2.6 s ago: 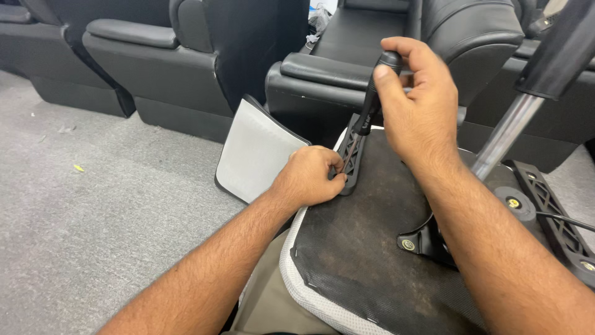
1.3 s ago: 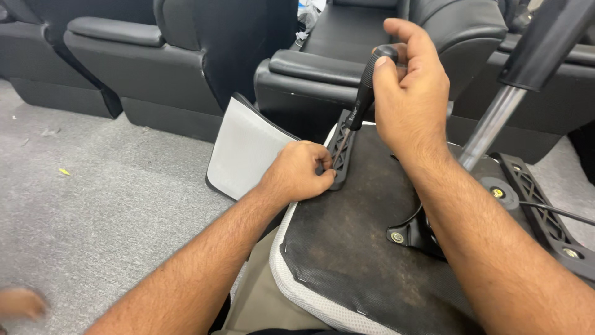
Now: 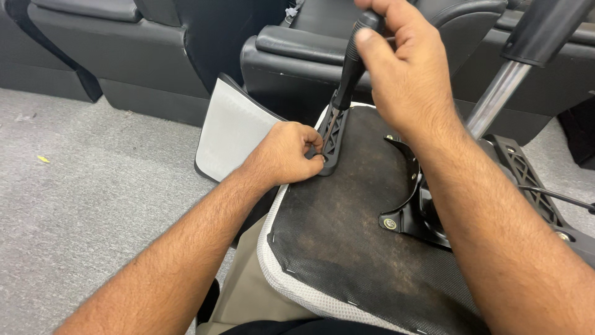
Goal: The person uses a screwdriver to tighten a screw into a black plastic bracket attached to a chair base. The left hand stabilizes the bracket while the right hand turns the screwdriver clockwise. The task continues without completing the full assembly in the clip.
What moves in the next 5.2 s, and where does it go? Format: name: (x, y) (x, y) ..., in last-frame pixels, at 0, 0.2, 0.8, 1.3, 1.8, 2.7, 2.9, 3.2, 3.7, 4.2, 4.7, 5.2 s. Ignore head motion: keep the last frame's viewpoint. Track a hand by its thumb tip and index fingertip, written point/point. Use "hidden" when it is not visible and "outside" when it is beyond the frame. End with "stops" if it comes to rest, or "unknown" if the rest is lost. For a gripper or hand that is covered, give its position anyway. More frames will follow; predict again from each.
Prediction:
right hand: (358, 33)/outside (361, 48)/(365, 15) (361, 34)/outside (361, 42)/(357, 13) (359, 30)/(363, 8) (355, 31)/(363, 2) (359, 40)/(364, 9) (347, 43)/(363, 14) (352, 42)/(365, 16) (357, 40)/(359, 7) (370, 32)/outside (347, 38)/(356, 9)

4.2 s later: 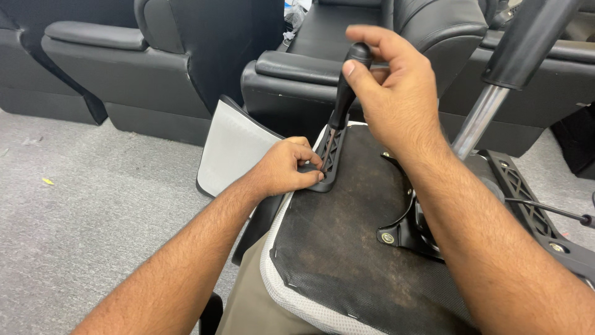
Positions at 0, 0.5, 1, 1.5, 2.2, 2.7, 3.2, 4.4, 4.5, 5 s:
right hand: (351, 67)/(351, 38) (362, 60)/(358, 22) (341, 65)/(349, 39) (350, 66)/(358, 38) (343, 62)/(354, 35) (342, 69)/(355, 44) (349, 70)/(350, 43) (347, 71)/(355, 44) (356, 64)/(354, 24) (358, 63)/(355, 20)

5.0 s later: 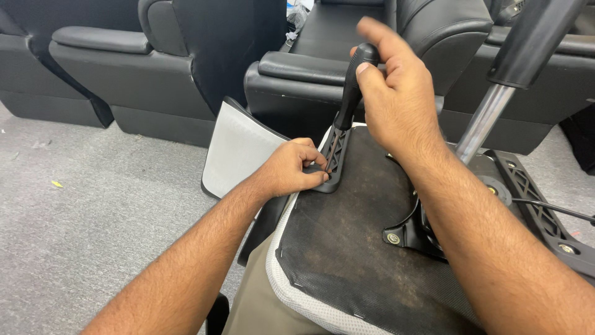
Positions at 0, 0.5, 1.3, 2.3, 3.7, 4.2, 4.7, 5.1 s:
right hand: (364, 62)/(361, 19) (350, 63)/(351, 36) (363, 65)/(357, 44) (350, 69)/(357, 44) (357, 61)/(364, 20) (367, 58)/(366, 25) (360, 66)/(360, 35) (364, 63)/(377, 23)

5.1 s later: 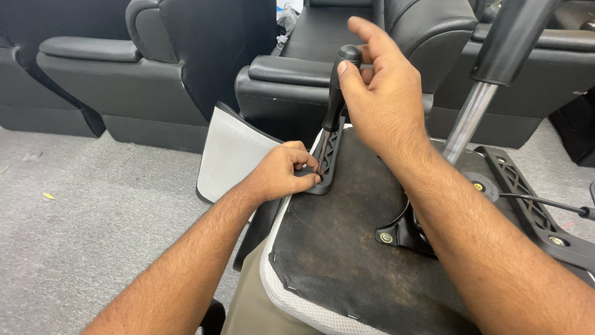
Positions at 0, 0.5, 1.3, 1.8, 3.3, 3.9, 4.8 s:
black-handled screwdriver: (336, 107) (338, 109) (335, 108) (334, 109) (369, 85) stops
left hand: (317, 181)/(317, 173) (317, 182)/(316, 174) (316, 182)/(315, 173) (317, 182)/(316, 174) (323, 182)/(308, 178) (319, 183)/(318, 179) (328, 174)/(307, 167)
right hand: (345, 68)/(356, 29) (340, 65)/(341, 35) (342, 65)/(340, 29) (344, 70)/(342, 44) (381, 46)/(392, 18) stops

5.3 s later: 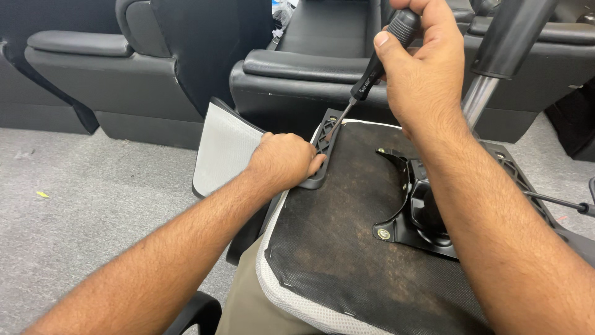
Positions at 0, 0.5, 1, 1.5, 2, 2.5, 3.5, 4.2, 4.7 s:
black-handled screwdriver: (369, 78) (376, 79) (379, 81) (368, 75) (353, 68) (358, 72) (351, 72) stops
left hand: (323, 161)/(301, 167) (288, 93)/(295, 112) (305, 99)/(305, 111) (327, 138)/(307, 147) stops
right hand: (381, 37)/(392, 7) (389, 39)/(400, 9) (391, 38)/(402, 16) (369, 44)/(382, 16) (354, 40)/(365, 20) (361, 50)/(377, 30) (354, 49)/(368, 30) stops

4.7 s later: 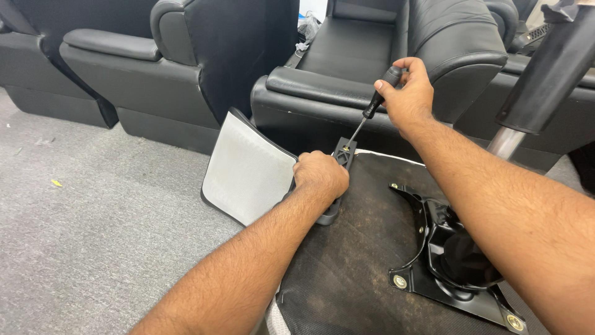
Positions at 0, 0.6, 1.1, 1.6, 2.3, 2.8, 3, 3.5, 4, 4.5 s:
black-handled screwdriver: (374, 104) (373, 105) (373, 106) (371, 110) (369, 108) (373, 118) (371, 118) (378, 113) (381, 110) (384, 101)
left hand: (339, 170)/(321, 177) (338, 171)/(321, 178) (337, 173)/(321, 178) (331, 186)/(320, 182) (335, 181)/(322, 179) (334, 185)/(322, 183) (337, 178)/(322, 180) (354, 154)/(333, 168) (352, 151)/(349, 167) (350, 147)/(348, 166)
right hand: (380, 84)/(395, 66) (380, 84)/(394, 67) (379, 86)/(394, 67) (371, 82)/(385, 81) (362, 77)/(386, 77) (374, 91)/(387, 93) (372, 91)/(385, 87) (390, 84)/(407, 79) (391, 76)/(408, 75) (396, 66)/(415, 66)

